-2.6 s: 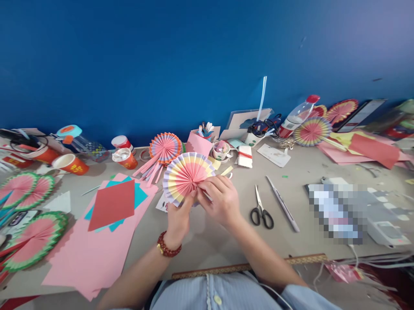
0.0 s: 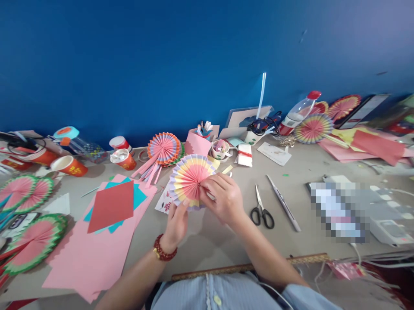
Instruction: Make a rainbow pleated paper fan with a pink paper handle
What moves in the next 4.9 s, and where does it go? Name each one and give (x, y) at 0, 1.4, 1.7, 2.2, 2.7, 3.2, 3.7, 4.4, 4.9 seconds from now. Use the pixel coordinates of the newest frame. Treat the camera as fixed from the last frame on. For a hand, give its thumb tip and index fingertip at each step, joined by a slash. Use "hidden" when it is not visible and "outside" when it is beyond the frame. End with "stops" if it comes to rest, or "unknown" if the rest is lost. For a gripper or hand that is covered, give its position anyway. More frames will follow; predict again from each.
rainbow pleated paper fan with pink handle: (193, 182) (183, 188) (183, 186) (186, 186) (186, 184) (189, 196) (191, 202) (191, 204) (191, 206)
left hand: (185, 198)/(187, 190) (177, 194)/(176, 184) (179, 193)/(176, 182) (182, 193)/(181, 184) (174, 191)/(178, 180) (188, 197)/(196, 195) (193, 201)/(196, 202) (191, 204)/(194, 207) (195, 207)/(201, 203)
right hand: (203, 187)/(200, 190) (203, 201)/(201, 190) (201, 197)/(199, 189) (201, 190)/(198, 193) (201, 189)/(194, 188) (203, 194)/(196, 200) (200, 198)/(199, 205) (212, 199)/(211, 201) (213, 195)/(212, 203)

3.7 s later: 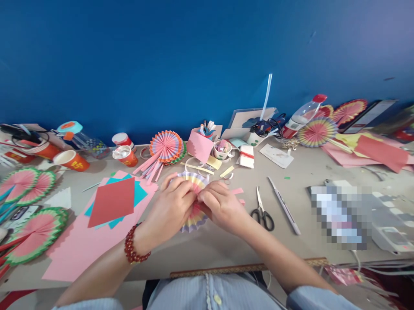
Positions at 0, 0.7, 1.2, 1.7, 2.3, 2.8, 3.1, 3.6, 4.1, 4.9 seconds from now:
left hand: (195, 200)/(197, 201) (192, 203)/(195, 206) (196, 206)/(202, 203) (196, 204)/(194, 208) (188, 203)/(193, 207) (192, 204)/(194, 209) (172, 192)/(173, 178) (173, 192)/(172, 193) (176, 189)/(174, 188) (172, 189)/(171, 183)
right hand: (202, 197)/(200, 205) (213, 199)/(212, 201) (215, 194)/(214, 203) (213, 196)/(212, 203) (220, 197)/(218, 198) (207, 197)/(208, 204) (214, 193)/(212, 199) (216, 194)/(212, 198) (216, 196)/(214, 198) (214, 200)/(210, 204)

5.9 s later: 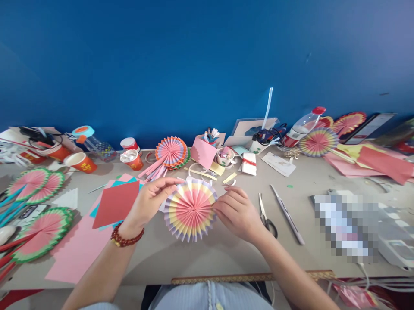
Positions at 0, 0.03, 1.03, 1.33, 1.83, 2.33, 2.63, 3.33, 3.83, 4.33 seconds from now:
rainbow pleated paper fan with pink handle: (191, 210) (191, 210) (196, 191) (196, 195) (195, 197) (196, 199) (195, 200) (195, 201) (203, 183) (200, 177)
left hand: (175, 184)/(180, 181) (174, 182)/(179, 180) (185, 192)/(183, 187) (175, 182)/(174, 178) (180, 194)/(180, 183) (178, 190)/(178, 184) (180, 196)/(179, 181) (179, 190)/(179, 188) (194, 202)/(194, 201) (220, 209)/(222, 198)
right hand: (219, 206)/(214, 210) (219, 206)/(214, 210) (215, 198)/(215, 202) (216, 200)/(214, 203) (215, 203)/(215, 207) (214, 206)/(213, 210) (215, 203)/(213, 206) (215, 203)/(213, 206) (222, 195)/(221, 201) (216, 194)/(213, 198)

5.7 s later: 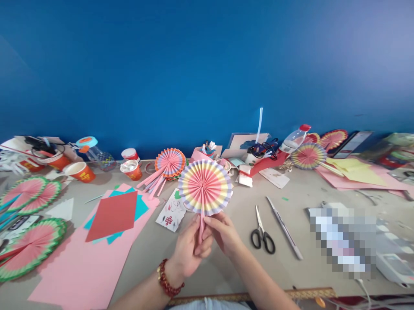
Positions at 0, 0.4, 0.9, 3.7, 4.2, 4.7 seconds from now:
rainbow pleated paper fan with pink handle: (204, 189) (218, 190) (180, 159) (171, 159) stops
left hand: (201, 216)/(204, 226) (199, 223)/(203, 223) (167, 190)/(169, 195) (146, 214)/(151, 214) (151, 214)/(155, 215) (160, 217)/(164, 218)

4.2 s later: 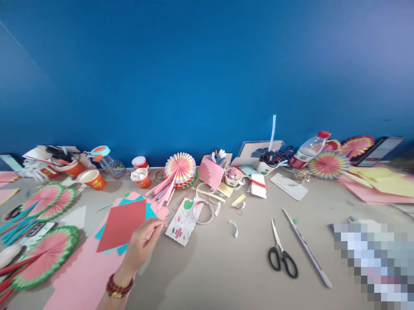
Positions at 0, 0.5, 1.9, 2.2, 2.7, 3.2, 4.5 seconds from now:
large pink paper sheet: (94, 268) (94, 268) (94, 268) (94, 268) (94, 268) (94, 268) (109, 266)
small curled white paper strip: (234, 228) (234, 228) (234, 228) (234, 228) (234, 228) (233, 228) (218, 209)
left hand: (161, 226)/(165, 228) (170, 229)/(174, 231) (145, 226)/(143, 213) (146, 243)/(141, 222) (131, 270)/(124, 246) (133, 278)/(127, 249) (95, 249)/(89, 245)

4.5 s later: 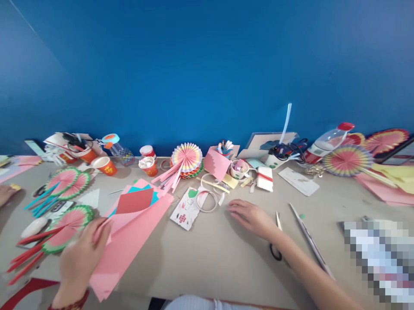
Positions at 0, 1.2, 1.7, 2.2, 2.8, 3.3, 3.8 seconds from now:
large pink paper sheet: (120, 241) (196, 236) (234, 241) (249, 248) (273, 260) (275, 255) (274, 255)
thin white tape roll: (206, 201) (206, 201) (206, 201) (206, 201) (195, 197) (205, 235) (201, 226)
left hand: (107, 225)/(103, 223) (231, 295)/(230, 259) (152, 227)/(148, 213) (196, 236)/(202, 215) (187, 204)/(193, 207) (193, 235)/(200, 229) (182, 225)/(190, 211)
right hand: (234, 213)/(227, 212) (223, 245)/(212, 219) (262, 224)/(258, 225) unknown

